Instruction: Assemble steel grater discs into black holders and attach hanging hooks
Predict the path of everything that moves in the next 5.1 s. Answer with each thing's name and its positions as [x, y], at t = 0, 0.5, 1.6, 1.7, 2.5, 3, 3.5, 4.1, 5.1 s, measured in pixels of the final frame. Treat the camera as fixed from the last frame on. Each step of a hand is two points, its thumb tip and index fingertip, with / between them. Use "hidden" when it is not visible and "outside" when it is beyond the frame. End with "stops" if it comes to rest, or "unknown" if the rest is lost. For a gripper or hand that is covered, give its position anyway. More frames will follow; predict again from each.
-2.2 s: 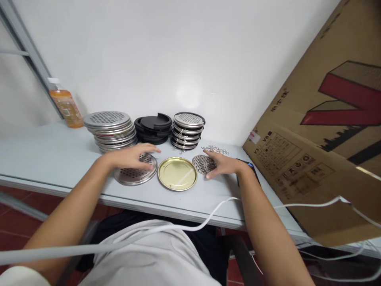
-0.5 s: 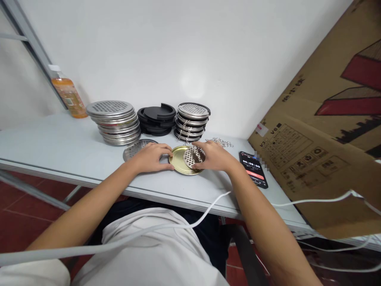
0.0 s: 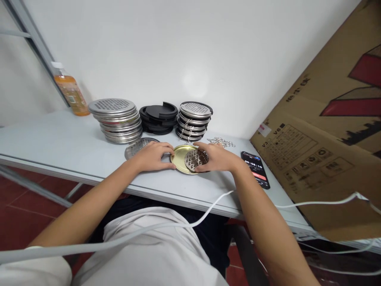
spiked metal mesh disc: [196, 160] [194, 159] [188, 159] stops
right hand: [195, 170]/[192, 144] [192, 168]/[191, 143] [186, 168]/[185, 141] [187, 168]/[185, 141] [182, 166]/[187, 143] [181, 167]/[187, 142] [184, 168]/[186, 143] [189, 170]/[187, 141] [193, 170]/[187, 158]

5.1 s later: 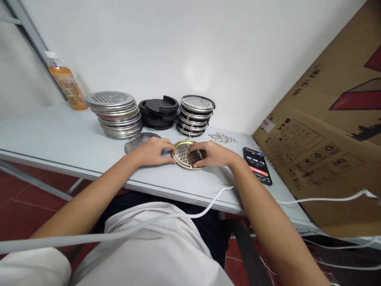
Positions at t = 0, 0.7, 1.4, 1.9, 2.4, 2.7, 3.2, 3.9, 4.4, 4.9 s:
right hand: [194, 166]/[188, 153] [196, 164]/[188, 147] [197, 161]/[193, 147] [198, 159]/[201, 140] [198, 160]/[197, 149] [198, 159]/[204, 157] [200, 160]/[203, 166] [204, 165]/[196, 166] [203, 166]/[193, 164] [201, 165]/[194, 164]

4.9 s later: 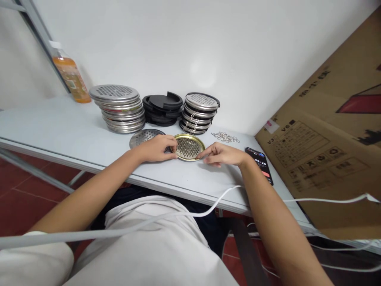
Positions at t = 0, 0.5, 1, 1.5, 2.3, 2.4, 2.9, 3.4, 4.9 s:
gold round metal tray: [188, 148] [188, 148] [189, 148] [186, 147] [180, 155] stops
spiked metal mesh disc: [188, 148] [188, 149] [188, 149] [185, 148] [180, 156] stops
left hand: [178, 157]/[175, 155] [179, 158]/[177, 156] [179, 159]/[177, 158] [176, 137]/[179, 138] [198, 158]/[198, 147] [198, 156]/[197, 146] [198, 144]/[192, 145] [194, 142]/[190, 145] [195, 149]/[192, 146]
right hand: [204, 163]/[196, 162] [202, 150]/[208, 157] [201, 143]/[208, 149] [204, 138]/[203, 144] [202, 145]/[196, 147] [202, 145]/[197, 146] [203, 145]/[196, 145] [198, 163]/[193, 163] [201, 161]/[201, 163]

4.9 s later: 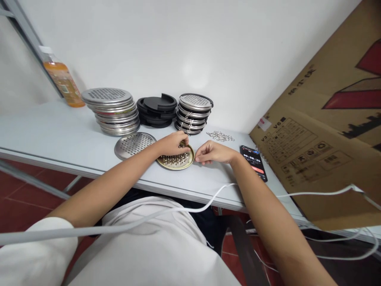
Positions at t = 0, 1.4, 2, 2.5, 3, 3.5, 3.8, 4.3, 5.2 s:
left hand: [190, 149]/[187, 146] [185, 146]/[187, 149] [173, 129]/[175, 129] [166, 144]/[169, 143] [165, 147]/[167, 143] [167, 146]/[167, 142] [170, 136]/[170, 135] [138, 163]/[148, 139] [147, 161]/[147, 132]
right hand: [196, 161]/[197, 163] [187, 161]/[192, 157] [188, 162]/[190, 157] [189, 162]/[188, 158] [188, 162]/[188, 160] [188, 162]/[191, 158] [204, 136]/[210, 140] [257, 109]/[252, 113] [191, 169]/[181, 143]

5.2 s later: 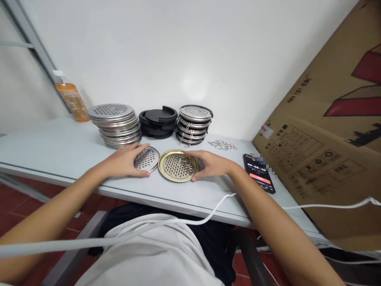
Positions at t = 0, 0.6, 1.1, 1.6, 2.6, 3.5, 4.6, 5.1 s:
perforated steel lid disc: [141, 160] [140, 160] [145, 155] [183, 160] [181, 165] stops
black plastic holder: [158, 114] [158, 114] [158, 114] [158, 114] [158, 114] [158, 114] [192, 128] [220, 158]
left hand: [149, 174]/[149, 144] [149, 173]/[147, 143] [150, 175]/[152, 137] [181, 176]/[195, 138] [178, 183]/[191, 147] [184, 158]/[188, 148] [192, 149]/[191, 144] [182, 160]/[177, 146]
right hand: [193, 181]/[182, 154] [192, 182]/[180, 150] [198, 160]/[194, 136] [195, 176]/[186, 141] [192, 182]/[180, 151] [192, 181]/[181, 154] [210, 134]/[202, 132] [227, 144]/[222, 141]

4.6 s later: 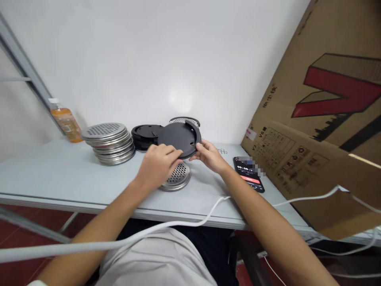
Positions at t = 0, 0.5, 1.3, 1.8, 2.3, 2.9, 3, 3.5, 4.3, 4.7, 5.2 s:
perforated steel lid disc: [173, 175] [171, 174] [171, 174] [174, 172] [176, 172] [176, 170] [177, 171] [176, 170] [175, 170] [174, 166] [179, 157]
black plastic holder: [179, 140] [210, 164] [184, 169] [181, 168] [180, 169] [180, 168] [180, 168] [179, 168] [178, 169] [177, 166] [183, 156]
left hand: [180, 159]/[179, 154] [173, 171]/[168, 158] [172, 193]/[164, 158] [176, 189]/[169, 161] [181, 190]/[170, 161] [182, 189]/[169, 160] [182, 189]/[169, 160] [182, 189]/[168, 160] [182, 191]/[159, 148] [181, 188]/[157, 145] [168, 139]/[173, 140]
right hand: [194, 144]/[189, 143] [214, 151]/[210, 149] [191, 157]/[187, 158] [188, 155]/[183, 155] [187, 155]/[183, 152] [186, 152]/[181, 152] [187, 150]/[181, 151] [188, 147]/[179, 151] [187, 148]/[178, 149] [187, 148]/[181, 144] [199, 144]/[196, 140]

